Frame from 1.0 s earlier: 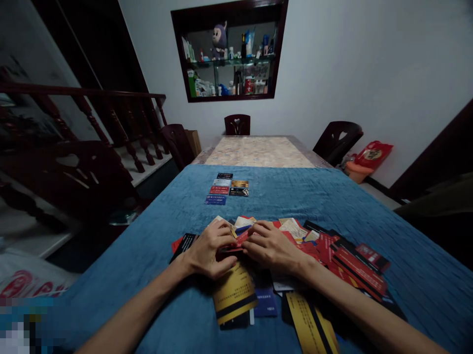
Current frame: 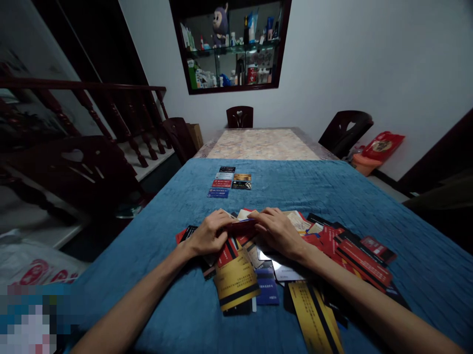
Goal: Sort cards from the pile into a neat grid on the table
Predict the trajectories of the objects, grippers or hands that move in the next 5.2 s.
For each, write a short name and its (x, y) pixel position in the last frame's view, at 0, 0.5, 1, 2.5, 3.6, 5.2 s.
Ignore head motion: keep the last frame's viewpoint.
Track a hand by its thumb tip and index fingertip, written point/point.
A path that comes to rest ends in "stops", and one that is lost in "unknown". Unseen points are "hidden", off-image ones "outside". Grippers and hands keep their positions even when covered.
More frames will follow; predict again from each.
red card with white text: (241, 225) (241, 226) (242, 225) (242, 216) (224, 188) (221, 183)
left hand: (224, 232)/(240, 227) (226, 228)/(239, 222) (228, 226)/(238, 222) (228, 222)/(235, 208) (215, 195)/(222, 180) unknown
right hand: (256, 224)/(247, 219) (255, 223)/(248, 219) (256, 221)/(248, 218) (255, 219)/(250, 209) (234, 197)/(232, 182) (230, 187)/(230, 186)

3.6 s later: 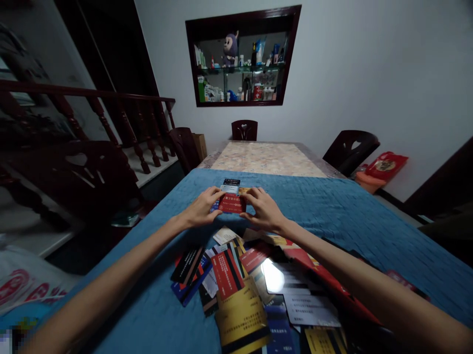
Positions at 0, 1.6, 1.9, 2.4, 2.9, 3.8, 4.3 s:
right hand: (241, 214)/(239, 197) (235, 201)/(234, 199) (235, 201)/(235, 200) (235, 200)/(235, 200) (236, 199)/(235, 195) (272, 228)/(267, 227) (295, 272)/(285, 261)

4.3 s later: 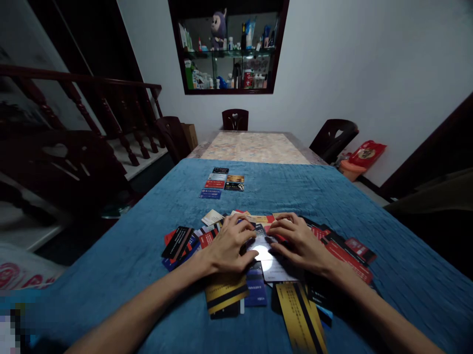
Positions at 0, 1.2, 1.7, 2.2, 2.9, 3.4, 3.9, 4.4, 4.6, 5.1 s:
glossy silver-white card: (262, 248) (263, 247) (263, 234) (261, 231) (258, 228) (257, 227) (254, 223) (244, 212) (235, 201) (221, 181)
left hand: (257, 254)/(260, 243) (255, 257)/(258, 250) (252, 235)/(252, 242) (245, 231)/(254, 229) (244, 232)/(254, 223) (239, 228)/(253, 219) (238, 225)/(247, 211) (228, 217)/(238, 199) (222, 208)/(230, 192) (210, 189)/(216, 180)
right hand: (270, 243)/(263, 236) (274, 258)/(265, 243) (276, 238)/(270, 239) (275, 234)/(269, 232) (276, 233)/(265, 221) (271, 233)/(262, 218) (271, 227)/(260, 212) (254, 217)/(249, 202) (245, 210)/(242, 194) (229, 189)/(227, 178)

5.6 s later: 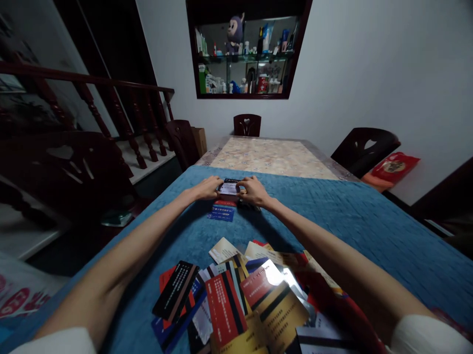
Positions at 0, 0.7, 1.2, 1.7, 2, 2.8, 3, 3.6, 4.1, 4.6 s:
black card with white text and brown stripe: (175, 290) (175, 290) (175, 290) (175, 290) (175, 290) (175, 290) (175, 290) (179, 287) (193, 267) (196, 267)
left hand: (217, 193)/(223, 188) (219, 192)/(222, 192) (218, 193)/(222, 192) (218, 191)/(224, 191) (217, 190)/(223, 191) (208, 216)/(214, 210) (200, 239)/(207, 229) (182, 323)/(185, 288) (201, 285)/(198, 269) (201, 284)/(205, 260)
right hand: (238, 195)/(237, 190) (237, 195)/(236, 192) (238, 195)/(236, 192) (239, 195)/(237, 193) (239, 194)/(237, 191) (231, 219)/(224, 216) (220, 235)/(213, 231) (199, 297)/(183, 277) (204, 275)/(198, 258) (207, 269)/(202, 255)

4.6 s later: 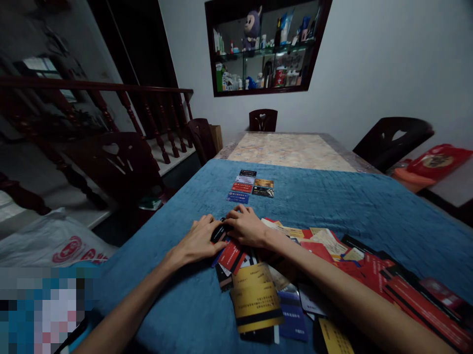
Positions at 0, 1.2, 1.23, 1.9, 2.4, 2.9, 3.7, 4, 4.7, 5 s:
black card with white text and brown stripe: (219, 232) (217, 219) (217, 219) (215, 216) (216, 209) (226, 202) (239, 186) (244, 175) (248, 170) (251, 171)
left hand: (224, 243)/(226, 229) (207, 216)/(213, 219) (207, 216)/(213, 218) (207, 215)/(215, 212) (208, 209)/(214, 204) (217, 203)/(222, 192) (229, 191)/(236, 181) (234, 180)/(241, 173) (242, 173)/(246, 169) (242, 173)/(247, 172)
right hand: (227, 234)/(223, 225) (229, 216)/(222, 215) (229, 216)/(221, 214) (229, 217)/(220, 210) (227, 212)/(219, 203) (235, 205)/(231, 194) (244, 194)/(243, 180) (249, 182)/(248, 172) (253, 174)/(252, 168) (254, 174)/(253, 170)

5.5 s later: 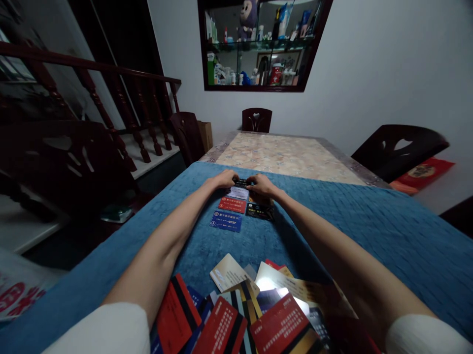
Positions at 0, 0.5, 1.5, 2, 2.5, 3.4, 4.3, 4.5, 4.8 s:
red card with black stripe: (177, 312) (177, 312) (177, 312) (170, 311) (175, 292) (183, 279) (196, 264) (197, 256) (193, 248)
left hand: (231, 184)/(239, 183) (228, 182)/(236, 179) (193, 247)/(200, 244) (163, 326)/(178, 284) (167, 315)/(187, 276) (169, 293)/(177, 285) (176, 266)/(160, 280) (176, 265)/(174, 269) (177, 260)/(183, 256)
right hand: (247, 187)/(246, 183) (248, 186)/(247, 181) (220, 253)/(214, 243) outside/(181, 309) (179, 327)/(189, 293) (187, 293)/(191, 286) (214, 270)/(209, 272) (215, 263)/(207, 261) (206, 249)/(202, 246)

